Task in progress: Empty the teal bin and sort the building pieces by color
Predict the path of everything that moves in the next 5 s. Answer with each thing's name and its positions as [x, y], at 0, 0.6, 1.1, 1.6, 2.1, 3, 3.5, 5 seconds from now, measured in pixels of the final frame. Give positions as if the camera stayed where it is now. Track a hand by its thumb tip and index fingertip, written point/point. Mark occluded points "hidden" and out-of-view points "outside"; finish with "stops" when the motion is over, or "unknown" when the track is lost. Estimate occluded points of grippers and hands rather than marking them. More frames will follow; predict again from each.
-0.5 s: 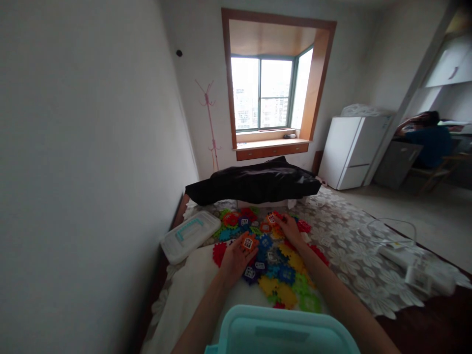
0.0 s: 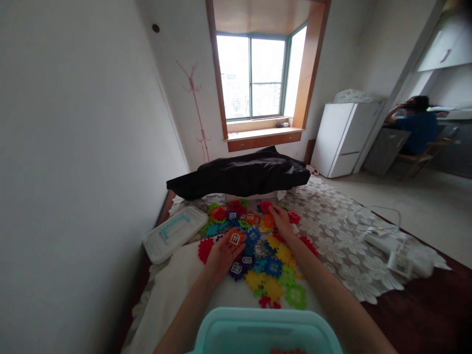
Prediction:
plain orange gear piece: [256, 220] [256, 220] [256, 220] [248, 221] [238, 241] [237, 241] [237, 241] hidden
orange gear piece with white window: [250, 217] [250, 217] [250, 217] [250, 217] [250, 217] [248, 217] hidden [230, 236]
left hand: [231, 234]/[235, 227] [231, 234]/[236, 226] [231, 235]/[236, 227] [229, 231]/[238, 229] [236, 241]/[237, 229] [231, 234]/[237, 227] [231, 234]/[237, 228] [222, 229]/[227, 224]
right hand: [270, 207]/[267, 207] [267, 218]/[265, 218] [269, 228]/[265, 222] [248, 228]/[250, 221] [256, 221]/[251, 219] [251, 223]/[247, 216] [252, 222]/[249, 216] [228, 249]/[219, 233]

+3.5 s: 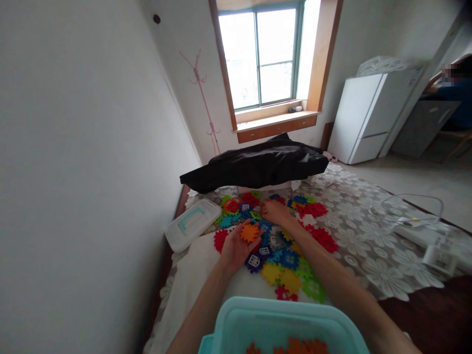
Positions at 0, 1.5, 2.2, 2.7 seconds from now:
left hand: [244, 226]/[250, 220] [235, 221]/[240, 216] [247, 230]/[242, 222] [244, 227]/[241, 223]
right hand: [264, 213]/[261, 208] [241, 240]/[232, 225] [240, 210]/[235, 205] [235, 215]/[236, 210]

